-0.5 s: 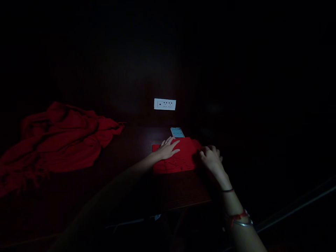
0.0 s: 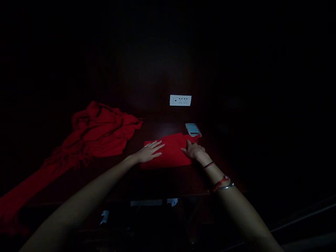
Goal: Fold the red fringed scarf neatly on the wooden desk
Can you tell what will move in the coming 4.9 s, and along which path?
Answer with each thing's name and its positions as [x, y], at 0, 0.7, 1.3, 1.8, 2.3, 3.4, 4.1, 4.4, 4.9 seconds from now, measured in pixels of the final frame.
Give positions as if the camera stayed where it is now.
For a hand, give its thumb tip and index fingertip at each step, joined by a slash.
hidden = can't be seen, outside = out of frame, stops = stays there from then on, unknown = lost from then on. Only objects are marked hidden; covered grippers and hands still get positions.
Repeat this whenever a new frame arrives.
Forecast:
red fringed scarf: [171, 151] [158, 151] [157, 151] [158, 150] [161, 150] [164, 150] [172, 149] stops
left hand: [161, 154]/[164, 145] [154, 136]/[155, 133] [151, 137]/[149, 134] [150, 137]/[149, 136] [153, 140]/[152, 136] [152, 142]/[155, 136] [160, 153]/[162, 140] [161, 159]/[164, 145] [162, 158]/[165, 141]
right hand: [181, 149]/[187, 142] [167, 145]/[169, 137] [162, 156]/[160, 154] [174, 135]/[172, 137] unknown

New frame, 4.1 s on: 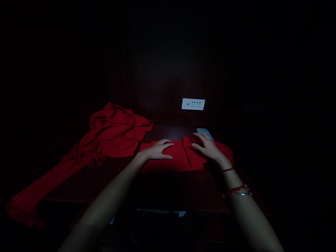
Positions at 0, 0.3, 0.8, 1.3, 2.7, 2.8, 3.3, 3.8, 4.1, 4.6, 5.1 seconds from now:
red fringed scarf: [184, 155] [184, 156] [185, 154] [184, 154] [182, 154] [182, 155] [181, 156] [180, 157] [160, 145] [141, 144] [161, 145]
left hand: [171, 157]/[173, 144] [171, 165]/[175, 149] [173, 164]/[176, 146] [173, 154]/[173, 141] [162, 146]/[162, 140] [162, 142]/[164, 139] [172, 143]/[176, 143] [170, 141]/[173, 137] [148, 119]/[150, 119] [95, 109]/[94, 107] [177, 125]/[176, 125]
right hand: [197, 144]/[196, 135] [188, 153]/[186, 155] [199, 147]/[197, 142] [191, 146]/[189, 148] [213, 138]/[210, 134] [200, 141]/[197, 137] [187, 145]/[185, 146] [192, 140]/[191, 141] [189, 146]/[190, 147] [186, 151]/[187, 151] [203, 120]/[201, 122]

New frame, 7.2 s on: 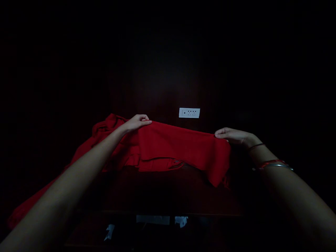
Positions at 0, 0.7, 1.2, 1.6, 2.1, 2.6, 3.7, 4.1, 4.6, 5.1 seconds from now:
red fringed scarf: [160, 145] [161, 152] [161, 147] [162, 152] [164, 151] [164, 152] [164, 152] [164, 153] [163, 151] [158, 149]
left hand: [153, 122]/[147, 123] [164, 136]/[167, 132] [162, 154]/[168, 154] [153, 151]/[157, 152] [157, 151]/[158, 152] [159, 151]/[162, 152] [158, 152]/[160, 153] [161, 149]/[161, 150] [157, 153]/[159, 156] [148, 146]/[152, 146]
right hand: [215, 138]/[216, 141] [203, 140]/[202, 136] unknown

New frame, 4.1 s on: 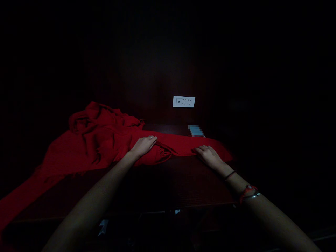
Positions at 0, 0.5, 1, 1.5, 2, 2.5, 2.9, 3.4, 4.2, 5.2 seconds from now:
left hand: [155, 142]/[154, 143] [150, 146]/[153, 149] [140, 139]/[144, 139] [143, 146]/[147, 147] [152, 153]/[157, 152] [157, 148]/[156, 149] stops
right hand: [199, 154]/[195, 150] [206, 154]/[204, 154] [226, 146]/[222, 145] [232, 142]/[230, 144] [182, 155]/[178, 154] [174, 152]/[173, 153] [174, 150]/[174, 151] [174, 150]/[174, 151] [173, 152]/[172, 153] [222, 151]/[220, 153]

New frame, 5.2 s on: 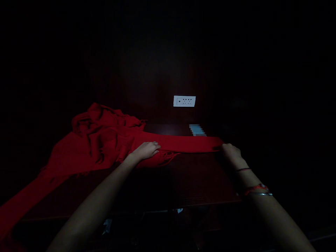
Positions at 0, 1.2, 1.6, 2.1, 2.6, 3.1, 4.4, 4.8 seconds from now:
left hand: [158, 151]/[158, 151] [158, 150]/[164, 148] [158, 151]/[163, 150] [157, 151]/[163, 150] [162, 152]/[167, 151] [164, 152]/[164, 152] [164, 153]/[163, 154] [166, 154]/[166, 153]
right hand: [223, 150]/[221, 152] [218, 150]/[218, 150] [219, 150]/[218, 149] [218, 150]/[218, 149] [202, 153]/[198, 150] [179, 154]/[177, 154] [219, 151]/[219, 152] [211, 151]/[209, 151]

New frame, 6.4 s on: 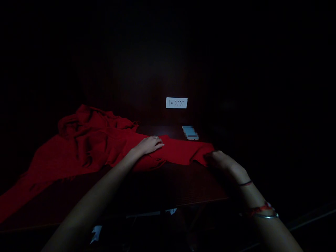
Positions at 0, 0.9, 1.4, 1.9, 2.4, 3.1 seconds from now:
red fringed scarf: [150, 152] [145, 147] [150, 150] [151, 147] [151, 144] [147, 147]
left hand: [164, 145]/[161, 145] [172, 136]/[174, 135] [168, 136]/[168, 136] [162, 136]/[161, 135] [160, 128]/[159, 130] [179, 147]/[179, 140]
right hand: [209, 161]/[205, 159] [194, 146]/[190, 137] [198, 144]/[195, 144] [209, 131]/[206, 132] [210, 115]/[206, 116] [198, 137]/[197, 132]

